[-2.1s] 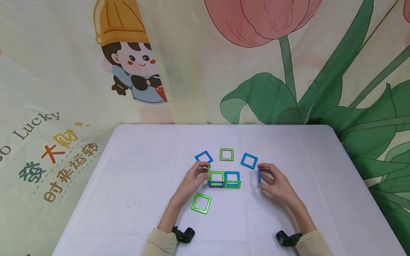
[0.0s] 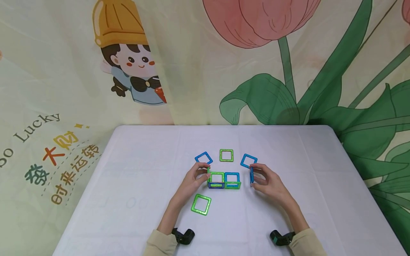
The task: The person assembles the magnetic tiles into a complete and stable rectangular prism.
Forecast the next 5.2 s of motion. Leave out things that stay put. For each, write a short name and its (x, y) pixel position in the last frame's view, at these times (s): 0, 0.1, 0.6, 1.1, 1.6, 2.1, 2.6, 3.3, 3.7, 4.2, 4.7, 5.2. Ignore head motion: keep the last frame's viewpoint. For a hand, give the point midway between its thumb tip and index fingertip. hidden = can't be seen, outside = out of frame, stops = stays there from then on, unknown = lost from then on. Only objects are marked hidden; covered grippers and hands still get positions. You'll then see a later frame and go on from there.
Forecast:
blue square magnetic tile: (252, 176) (252, 176) (249, 176) (248, 176) (246, 177) (245, 177) stops

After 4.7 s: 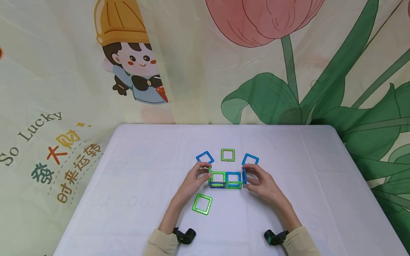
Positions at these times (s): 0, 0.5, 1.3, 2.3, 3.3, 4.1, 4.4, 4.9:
blue square magnetic tile: (244, 176) (244, 176) (243, 176) (242, 176) (242, 177) (243, 177) (242, 178) (241, 186)

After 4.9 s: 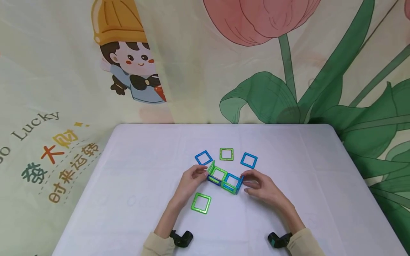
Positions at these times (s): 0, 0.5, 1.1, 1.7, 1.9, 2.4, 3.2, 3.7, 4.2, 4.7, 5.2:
blue square magnetic tile: (240, 185) (235, 191) (225, 195) (219, 195) stops
left hand: (197, 169) (198, 166) (201, 162) stops
right hand: (231, 181) (230, 189) (221, 195) (217, 193) (220, 186) (227, 173) (234, 165) (234, 163) stops

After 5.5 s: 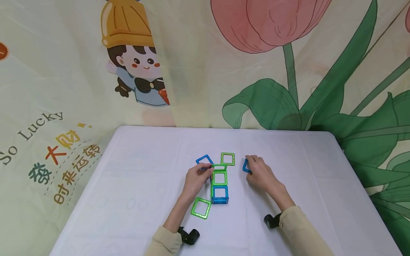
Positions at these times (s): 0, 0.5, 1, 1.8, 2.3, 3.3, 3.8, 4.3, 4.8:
blue square magnetic tile: (249, 166) (249, 165) (250, 164) (248, 164) (247, 166) (246, 168) (244, 169) (242, 169) (240, 171)
right hand: (236, 164) (238, 164) (236, 162) (235, 163) (235, 165) (234, 168) (233, 169) (231, 169) (229, 170)

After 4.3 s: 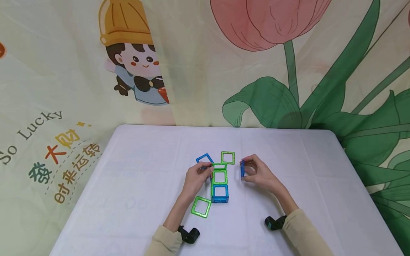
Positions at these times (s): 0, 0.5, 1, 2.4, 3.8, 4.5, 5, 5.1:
blue square magnetic tile: (242, 169) (240, 170) (238, 171) (231, 171) stops
right hand: (231, 168) (229, 169) (226, 169) (219, 170) (218, 171) (222, 165) stops

